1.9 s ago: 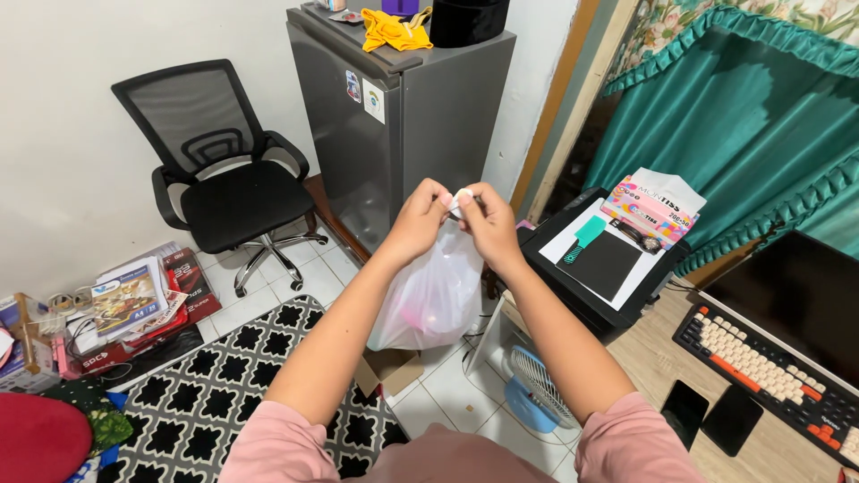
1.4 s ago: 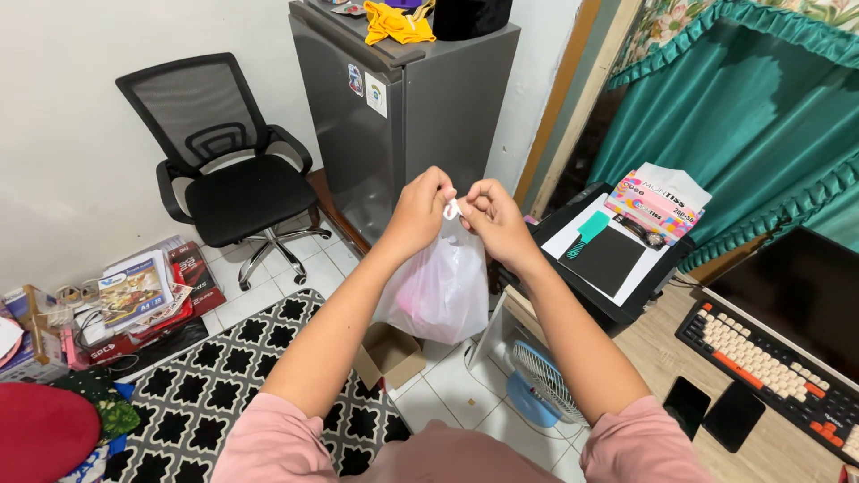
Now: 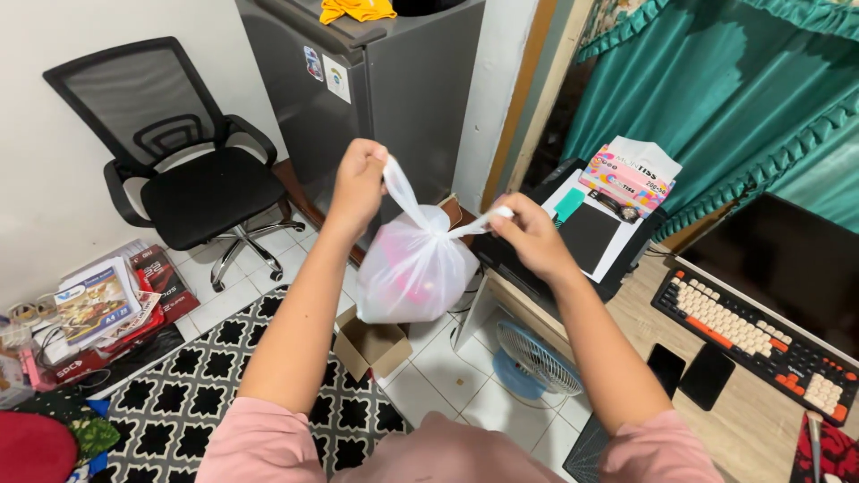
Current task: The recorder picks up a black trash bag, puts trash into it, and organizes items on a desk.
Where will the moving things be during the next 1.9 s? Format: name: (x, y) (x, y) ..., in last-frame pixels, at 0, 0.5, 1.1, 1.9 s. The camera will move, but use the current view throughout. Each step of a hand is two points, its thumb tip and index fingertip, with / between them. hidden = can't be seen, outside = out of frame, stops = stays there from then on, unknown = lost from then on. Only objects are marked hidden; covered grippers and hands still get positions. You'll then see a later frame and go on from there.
white plastic bag of trash: (413, 266) (436, 302) (438, 330) outside
left hand: (380, 148)/(385, 153) (449, 205)/(449, 207) (456, 273)/(455, 266) (550, 459)/(547, 476)
right hand: (494, 218)/(494, 218) (473, 207)/(456, 215) (467, 274)/(467, 271) (544, 479)/(550, 482)

